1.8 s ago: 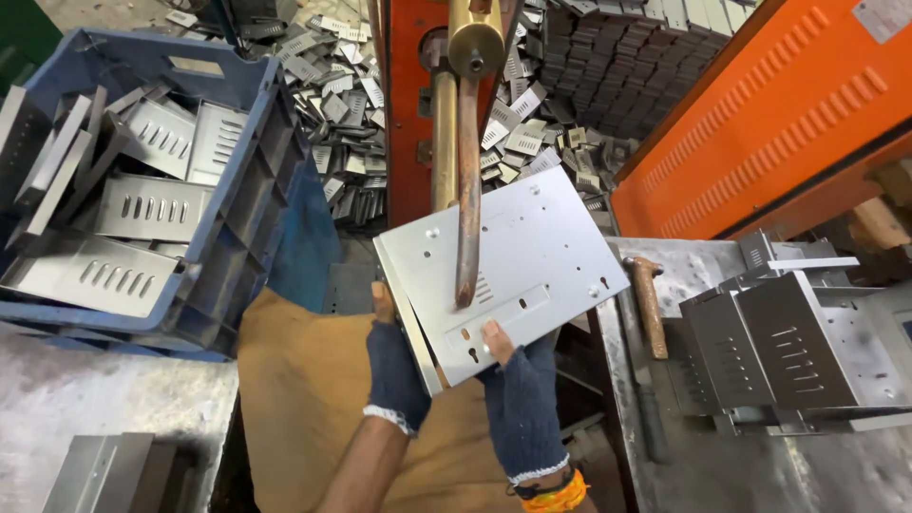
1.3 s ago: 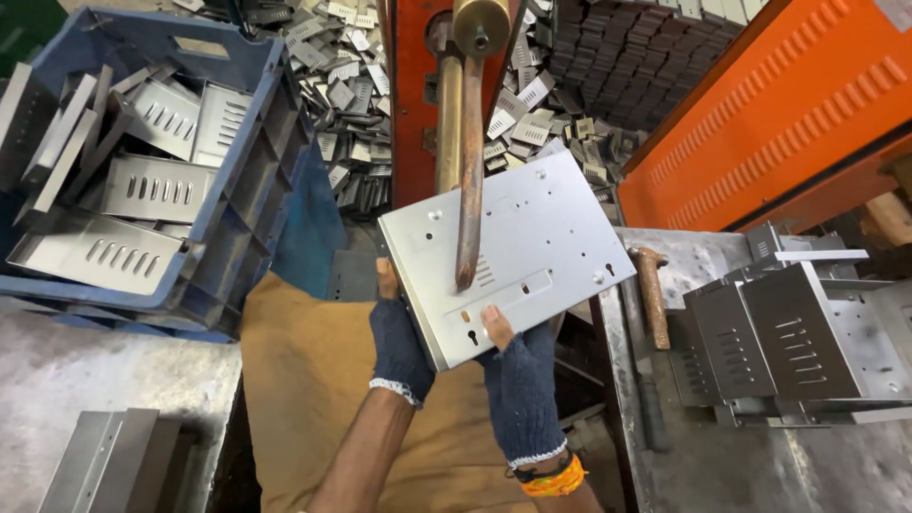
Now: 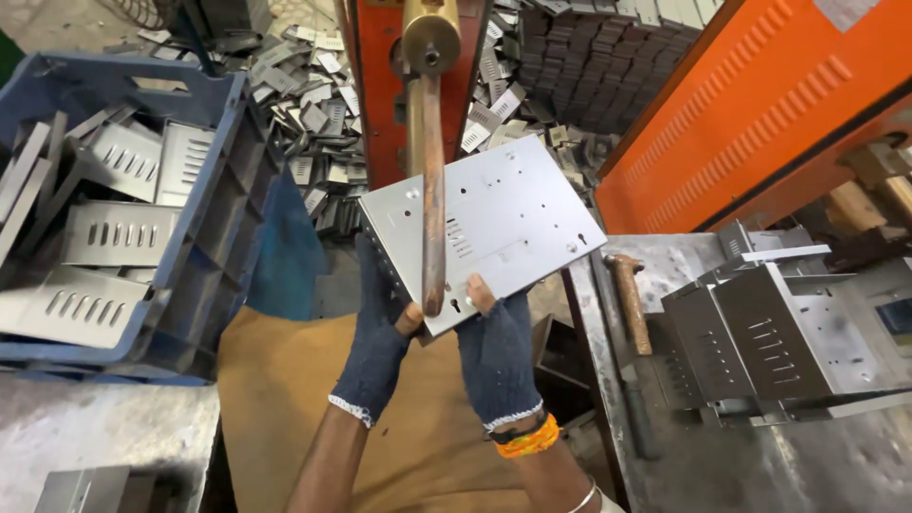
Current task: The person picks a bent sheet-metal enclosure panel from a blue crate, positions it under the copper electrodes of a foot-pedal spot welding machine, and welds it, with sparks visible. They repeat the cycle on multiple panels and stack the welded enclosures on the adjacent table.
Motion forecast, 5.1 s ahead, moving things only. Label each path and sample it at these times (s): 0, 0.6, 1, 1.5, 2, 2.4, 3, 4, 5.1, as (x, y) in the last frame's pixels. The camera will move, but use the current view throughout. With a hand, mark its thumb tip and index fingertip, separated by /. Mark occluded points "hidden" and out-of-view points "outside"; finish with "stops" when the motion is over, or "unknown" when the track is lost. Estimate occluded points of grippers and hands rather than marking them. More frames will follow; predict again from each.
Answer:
large bent sheet-metal panel: (484, 231) (477, 213) (470, 210) (475, 203) (472, 223) (483, 244) (496, 220) (472, 212) (409, 228)
small louvered metal plate: (388, 264) (387, 250) (378, 252) (383, 255) (408, 304) (459, 338) (474, 325) (489, 311) hidden
left hand: (424, 308)/(368, 238) (414, 288)/(365, 230) (412, 296)/(362, 236) (423, 299)/(359, 243) (380, 287)/(359, 258) (389, 304)/(405, 268) (406, 300)/(421, 278) (444, 327)/(423, 285) (329, 320)/(330, 300)
right hand: (476, 284)/(485, 248) (474, 265)/(479, 232) (469, 264)/(478, 231) (476, 265)/(481, 234) (486, 280)/(488, 246) (537, 266)/(509, 258) (538, 253)/(531, 230) (526, 228)/(510, 205) (461, 255)/(463, 228)

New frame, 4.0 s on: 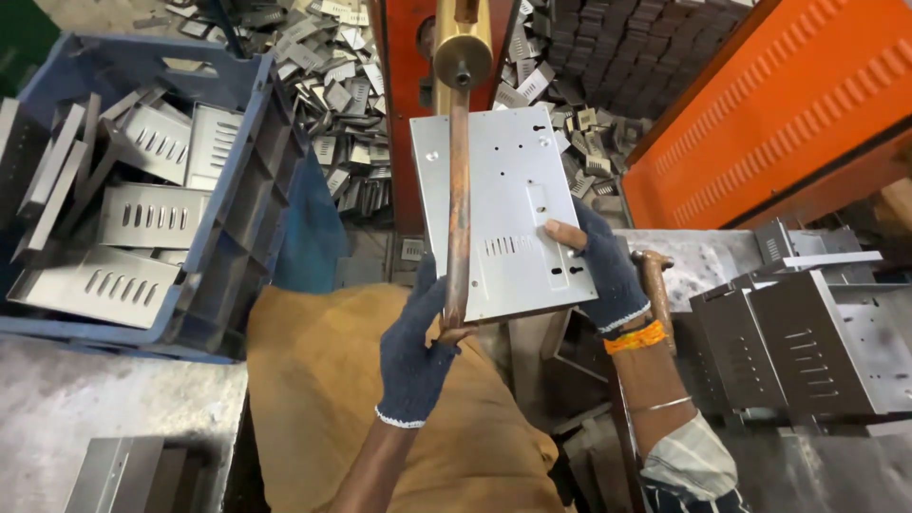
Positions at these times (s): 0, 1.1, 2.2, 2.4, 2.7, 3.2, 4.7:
large bent sheet-metal panel: (499, 214) (432, 228) (589, 283) (592, 282) (595, 281) (596, 280) (406, 368)
small louvered metal plate: (513, 316) hidden (414, 284) (412, 281) (418, 285) (423, 289) (491, 376)
left hand: (466, 331)/(446, 288) (350, 319)/(351, 298) (443, 302)/(418, 232) (445, 313)/(421, 238) (456, 316)/(435, 241) (455, 329)/(438, 245) (428, 346)/(403, 372)
right hand: (555, 233)/(538, 206) (486, 258)/(488, 229) (483, 268)/(503, 292) (480, 275)/(502, 295) (482, 276)/(511, 305) (486, 302)/(513, 312) (552, 334)/(549, 309)

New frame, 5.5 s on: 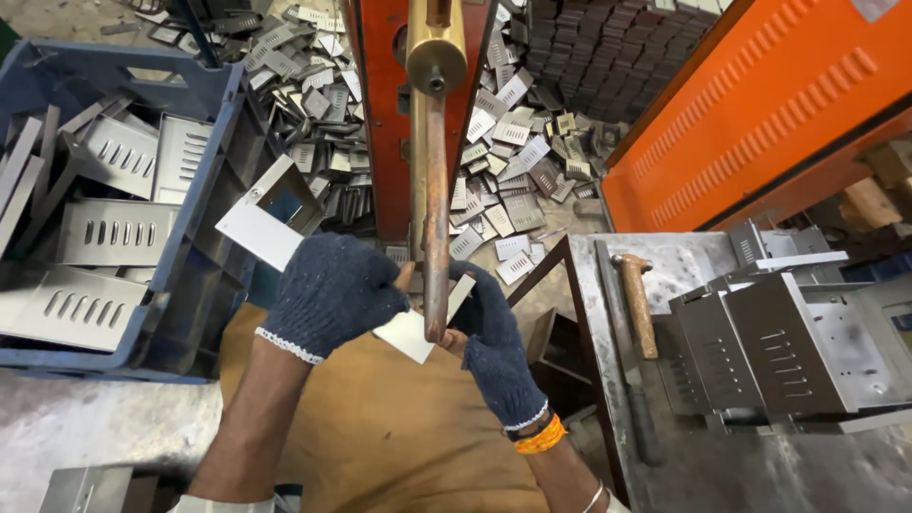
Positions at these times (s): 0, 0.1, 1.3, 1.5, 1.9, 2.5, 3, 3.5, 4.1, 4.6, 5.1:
large bent sheet-metal panel: (292, 245) (295, 248) outside outside outside (806, 337) stops
small louvered metal plate: (457, 299) (460, 301) (561, 409) (867, 502) (765, 340) (725, 333) stops
large bent sheet-metal panel: (88, 492) (88, 492) hidden hidden hidden hidden outside outside (320, 349) (344, 329) (337, 294)
small louvered metal plate: (117, 234) (117, 234) (117, 234) (117, 234) (117, 234) (117, 234) (117, 234) (117, 234) (117, 234) (115, 219) (42, 262)
left hand: (406, 285)/(380, 289) (405, 293)/(382, 292) (575, 470)/(551, 467) outside (797, 493)/(791, 476) (521, 385)/(529, 369) outside outside (126, 268)/(131, 236) (175, 190)/(162, 209) (26, 307)/(44, 254)
right hand: (438, 336)/(457, 271) (445, 333)/(460, 271) (601, 349)/(581, 389) outside/(896, 449) outside (526, 363)/(525, 351) (292, 459)/(271, 444) outside/(17, 494) (370, 391)/(389, 352) (386, 377)/(408, 340) (387, 407)/(419, 352)

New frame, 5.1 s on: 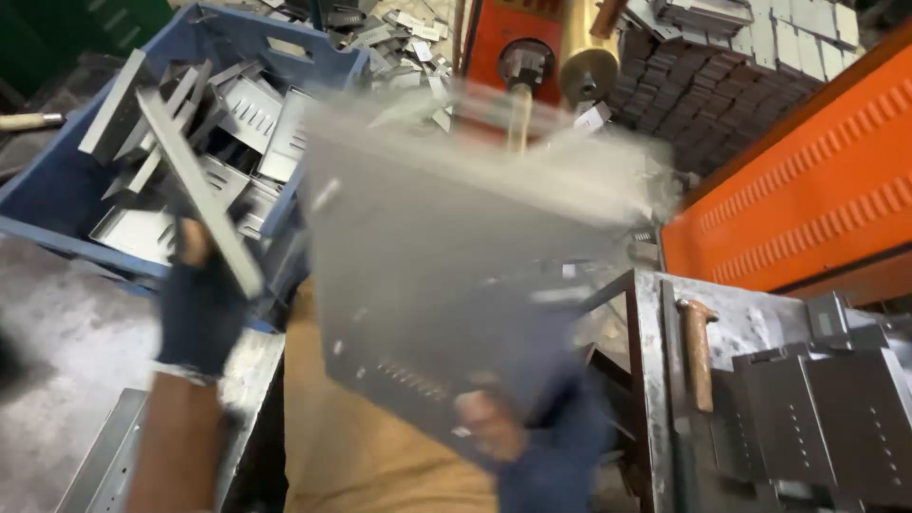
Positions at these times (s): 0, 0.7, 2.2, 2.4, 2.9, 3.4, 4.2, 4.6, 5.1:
large bent sheet-metal panel: (463, 278) (584, 299) (583, 275) (584, 261) (590, 244) (603, 257) (602, 272) (614, 258) (613, 254)
small louvered metal plate: (200, 192) (444, 338) (493, 293) (491, 281) (498, 255) (505, 272) (572, 365) (584, 359) (586, 356)
left hand: (187, 228)/(202, 185) (444, 324)/(472, 323) (518, 354)/(466, 271) (518, 335)/(468, 254) (520, 316)/(472, 239) (527, 329)/(473, 245) (506, 326)/(522, 287) (505, 312)/(515, 291) (522, 327)/(527, 291)
right hand: (478, 397)/(512, 352) (615, 336)/(600, 303) (582, 328)/(577, 296) (583, 315)/(574, 282) (583, 295)/(579, 266) (587, 310)/(597, 277) (653, 303)/(630, 287) (652, 297)/(646, 271) (654, 291)/(639, 280)

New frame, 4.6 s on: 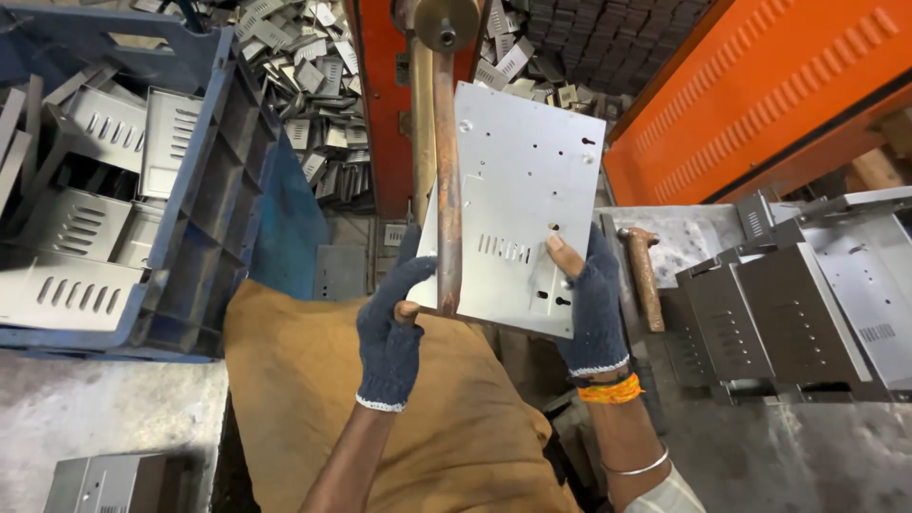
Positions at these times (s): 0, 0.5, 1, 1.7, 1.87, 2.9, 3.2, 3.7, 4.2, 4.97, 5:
large bent sheet-metal panel: (513, 211) (513, 206) (498, 200) (450, 208) (437, 206) (499, 305) (579, 252) (580, 258) (582, 240) (398, 326) (396, 321)
small louvered metal plate: (492, 323) (496, 318) hidden hidden hidden (427, 276) (429, 274) (434, 278) (422, 272) (454, 389) (452, 388)
left hand: (413, 292)/(426, 266) (434, 303)/(434, 264) (475, 318)/(423, 262) (389, 329)/(370, 271) (375, 327)/(356, 277) (437, 282)/(417, 230) (450, 309)/(417, 218) (447, 315)/(428, 231) (382, 252)/(427, 226) (342, 364)/(350, 401) (345, 361)/(349, 400)
right hand: (555, 242)/(549, 216) (560, 235)/(549, 226) (550, 210)/(536, 186) (505, 221)/(495, 194) (500, 226)/(488, 200) (488, 253)/(495, 258) (483, 262)/(507, 279) (484, 274)/(506, 288) (478, 267)/(497, 273) (580, 375)/(564, 358) (571, 380)/(563, 359)

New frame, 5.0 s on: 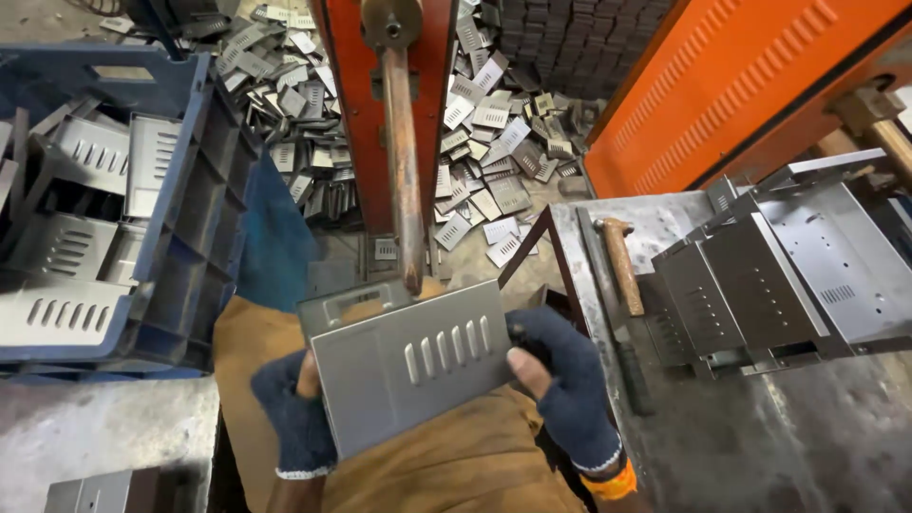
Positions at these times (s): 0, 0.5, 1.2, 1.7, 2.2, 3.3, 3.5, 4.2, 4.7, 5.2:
large bent sheet-metal panel: (359, 304) (288, 262) (278, 216) (289, 216) (299, 208) outside outside (773, 250) (773, 250) hidden
small louvered metal plate: (416, 363) (444, 295) (438, 254) (445, 250) (442, 253) (881, 227) (836, 226) hidden hidden hidden
large bent sheet-metal panel: (97, 493) (97, 493) (97, 493) (97, 493) (97, 493) (97, 493) (97, 493) (97, 493) outside (15, 504)
left hand: (316, 347)/(323, 386) (398, 262)/(376, 286) (393, 242)/(368, 250) (398, 252)/(379, 250) (402, 236)/(386, 233) (713, 323)/(723, 309) (660, 324)/(664, 316) (350, 329)/(357, 319) outside (157, 498)/(140, 418)
right hand: (523, 343)/(515, 325) (458, 308)/(458, 257) (422, 286)/(440, 221) (460, 274)/(445, 218) (476, 240)/(441, 212) (875, 247)/outside (831, 249)/(894, 231) (379, 375)/(372, 350) (294, 455)/(290, 428) (205, 473)/(143, 413)

